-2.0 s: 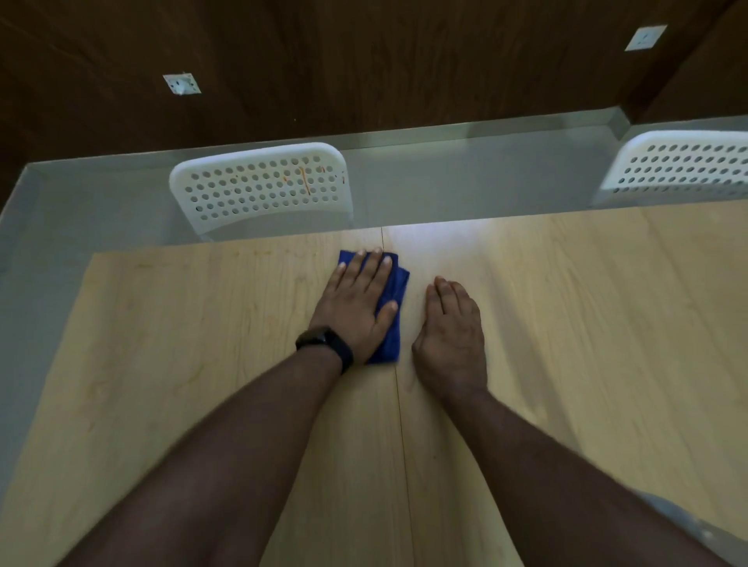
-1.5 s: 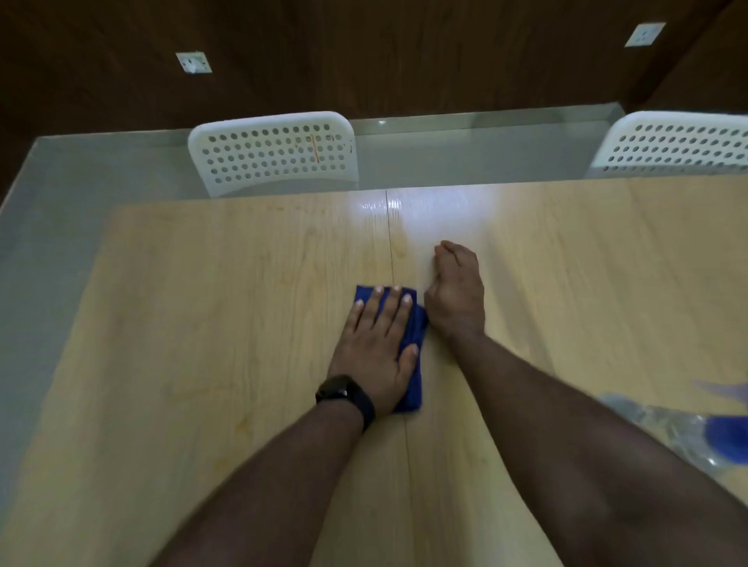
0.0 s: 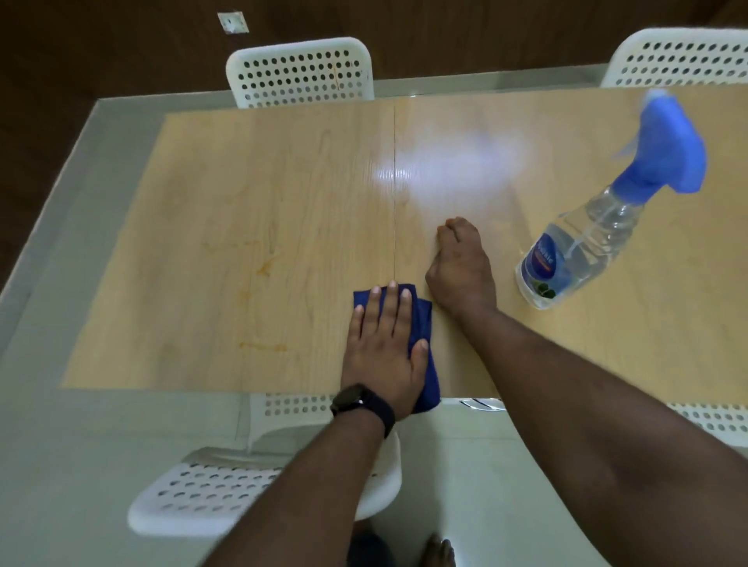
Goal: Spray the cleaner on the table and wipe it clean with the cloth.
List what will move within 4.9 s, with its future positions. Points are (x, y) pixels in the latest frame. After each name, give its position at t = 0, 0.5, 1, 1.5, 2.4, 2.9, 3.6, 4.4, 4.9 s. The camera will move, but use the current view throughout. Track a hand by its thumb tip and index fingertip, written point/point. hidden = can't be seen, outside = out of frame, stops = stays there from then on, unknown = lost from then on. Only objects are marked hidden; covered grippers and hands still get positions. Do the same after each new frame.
folded blue cloth: (395, 345) (381, 269) (369, 205) (371, 149) (358, 148) (339, 175) (345, 186) (335, 259) (332, 345)
left hand: (417, 337)/(397, 291) (402, 261)/(380, 223) (387, 196)/(373, 163) (388, 139)/(376, 109) (373, 138)/(363, 110) (356, 169)/(338, 141) (362, 181)/(345, 149) (355, 249)/(335, 212) (354, 338)/(337, 292)
right hand: (445, 256)/(445, 234) (437, 255)/(439, 238) (413, 178)/(412, 170) (395, 163)/(404, 137) (378, 162)/(382, 140) (382, 158)/(389, 137) (386, 157)/(394, 138) (376, 213)/(382, 190) (367, 255)/(372, 231)

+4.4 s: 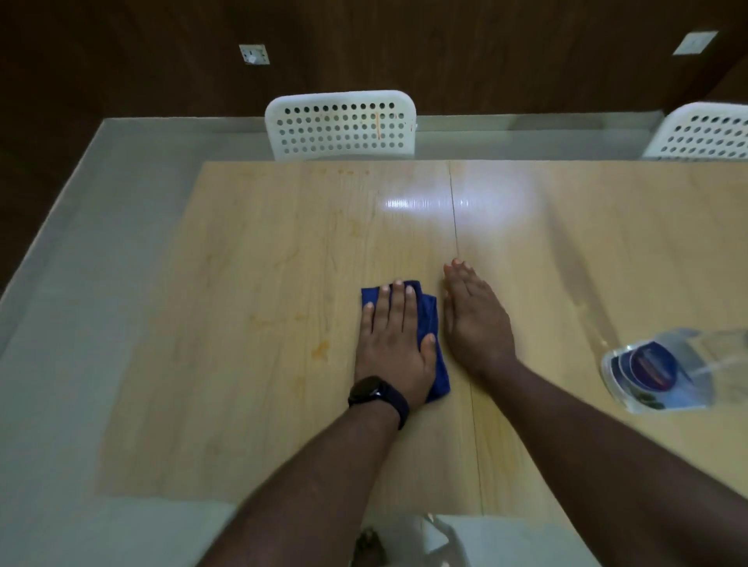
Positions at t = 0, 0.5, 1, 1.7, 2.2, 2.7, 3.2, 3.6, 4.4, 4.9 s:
folded blue cloth: (402, 339) (406, 446) (400, 303) (386, 222) (385, 203) (385, 222) (374, 260) (369, 367) (364, 411) (325, 451)
left hand: (426, 330)/(402, 287) (431, 439)/(411, 383) (420, 297)/(405, 255) (406, 209)/(382, 182) (403, 193)/(380, 166) (406, 214)/(389, 184) (395, 251)/(372, 218) (392, 359)/(364, 316) (387, 399)/(349, 358) (343, 430)/(283, 415)
right hand: (449, 292)/(452, 264) (440, 339)/(442, 309) (436, 277)/(435, 252) (427, 234)/(433, 207) (430, 232)/(433, 208) (426, 232)/(432, 208) (426, 230)/(431, 209) (428, 289)/(432, 261) (414, 379)/(417, 345) (413, 381)/(416, 347)

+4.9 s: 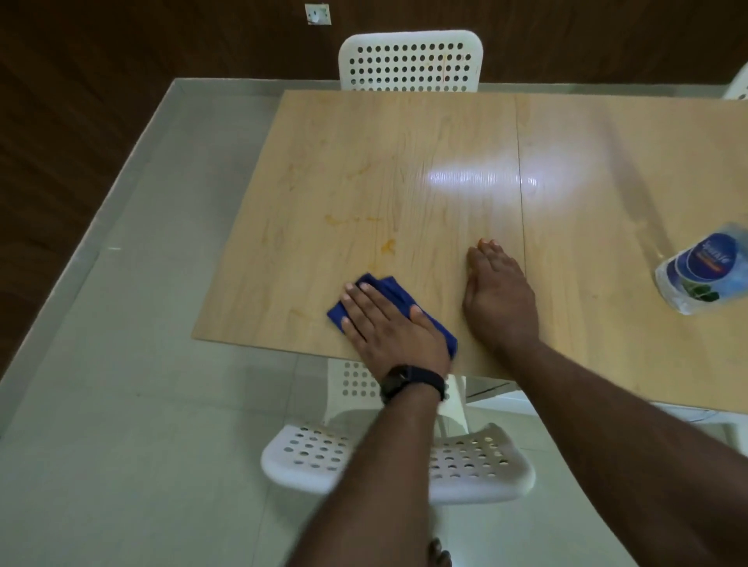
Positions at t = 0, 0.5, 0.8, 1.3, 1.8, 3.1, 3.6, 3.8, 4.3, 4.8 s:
folded blue cloth: (392, 323) (415, 338) (388, 314) (354, 334) (286, 337) (233, 314) (240, 249) (246, 239) (258, 202) (252, 212)
left hand: (408, 307)/(357, 289) (431, 322)/(376, 302) (405, 301)/(354, 283) (365, 316)/(308, 311) (295, 316)/(238, 323) (234, 295)/(189, 284) (250, 236)/(235, 204) (254, 231)/(237, 199) (268, 189)/(251, 162) (259, 201)/(247, 175)
right hand: (474, 271)/(477, 246) (472, 271)/(476, 246) (472, 272)/(477, 246) (469, 275)/(475, 249) (312, 290)/(308, 276) (298, 297)/(298, 274) (266, 218)/(272, 205) (272, 201)/(281, 187) (272, 198)/(282, 184) (272, 195)/(282, 184)

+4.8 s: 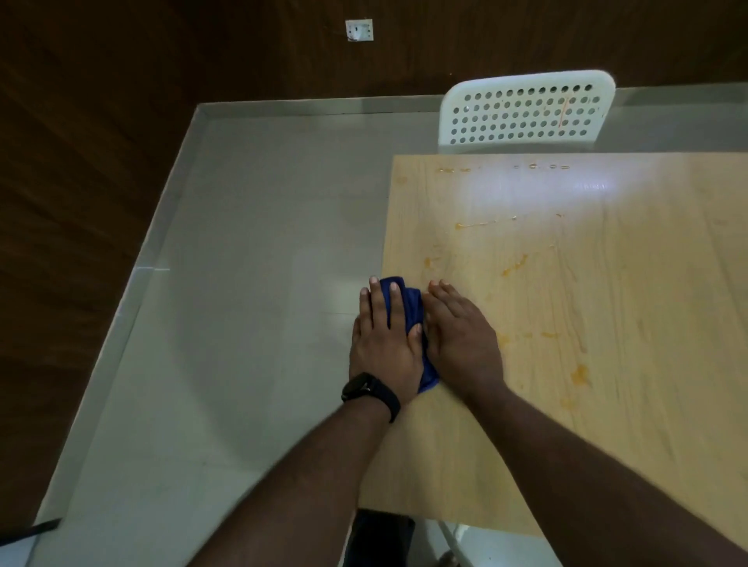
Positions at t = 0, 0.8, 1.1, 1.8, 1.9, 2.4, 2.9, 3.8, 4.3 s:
folded blue cloth: (403, 334) (408, 238) (410, 192) (410, 196) (407, 216) (420, 210) (436, 207) (406, 278) (412, 328)
left hand: (414, 323)/(388, 285) (418, 224)/(397, 196) (421, 181)/(401, 155) (424, 187)/(405, 157) (421, 207)/(402, 173) (439, 202)/(427, 169) (457, 201)/(447, 168) (424, 269)/(409, 231) (430, 323)/(414, 279)
right hand: (430, 315)/(428, 292) (440, 217)/(445, 197) (441, 217)/(446, 195) (441, 213)/(447, 193) (441, 210)/(446, 191) (451, 214)/(466, 195) (466, 209)/(482, 193) (484, 258)/(488, 227) (484, 260)/(489, 231)

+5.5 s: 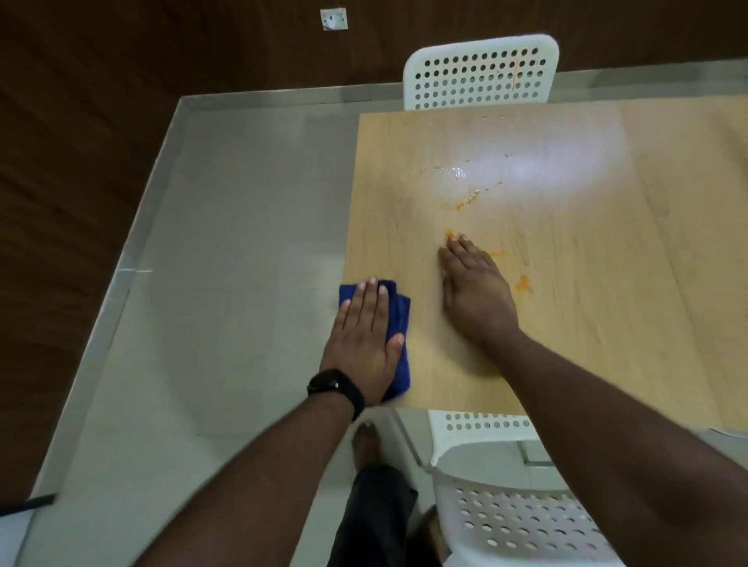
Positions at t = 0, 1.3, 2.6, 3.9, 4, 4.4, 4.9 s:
folded blue cloth: (375, 339) (398, 162) (415, 141) (440, 273) (463, 309) (424, 317) (445, 281)
left hand: (394, 332)/(374, 289) (416, 151)/(397, 127) (432, 132)/(418, 107) (463, 264)/(435, 229) (484, 304)/(463, 262) (445, 307)/(421, 268) (464, 273)/(447, 233)
right hand: (446, 270)/(446, 244) (467, 158)/(469, 145) (476, 158)/(482, 136) (507, 247)/(509, 218) stops

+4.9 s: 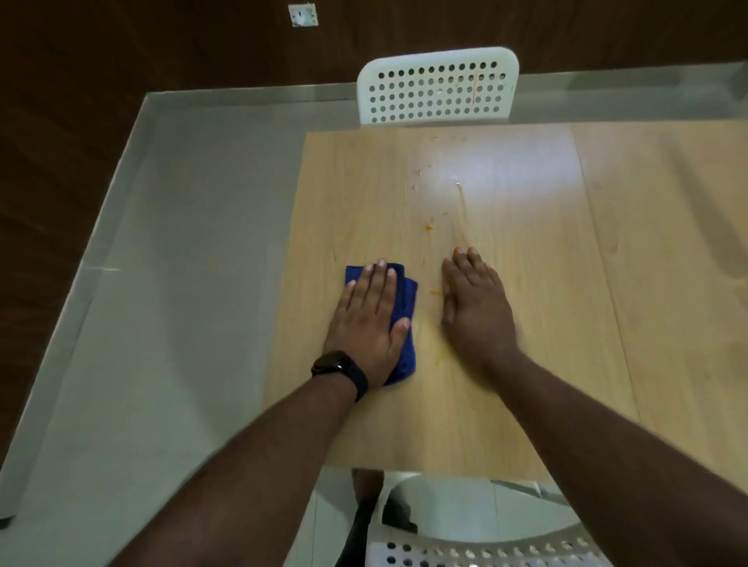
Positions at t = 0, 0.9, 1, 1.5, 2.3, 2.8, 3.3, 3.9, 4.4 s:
folded blue cloth: (381, 323) (413, 171) (405, 182) (422, 179) (399, 251) (409, 336) (436, 387) (442, 419) (426, 315)
left hand: (400, 315)/(385, 270) (432, 164)/(421, 131) (424, 177)/(419, 144) (438, 175)/(434, 140) (415, 243)/(406, 205) (427, 332)/(418, 286) (457, 383)/(443, 332) (463, 415)/(448, 362) (449, 308)/(430, 264)
right hand: (450, 287)/(451, 256) (463, 181)/(468, 163) (463, 183)/(466, 164) (466, 190)/(472, 163) (483, 225)/(484, 189) (492, 268)/(494, 235) (490, 271)/(493, 240) stops

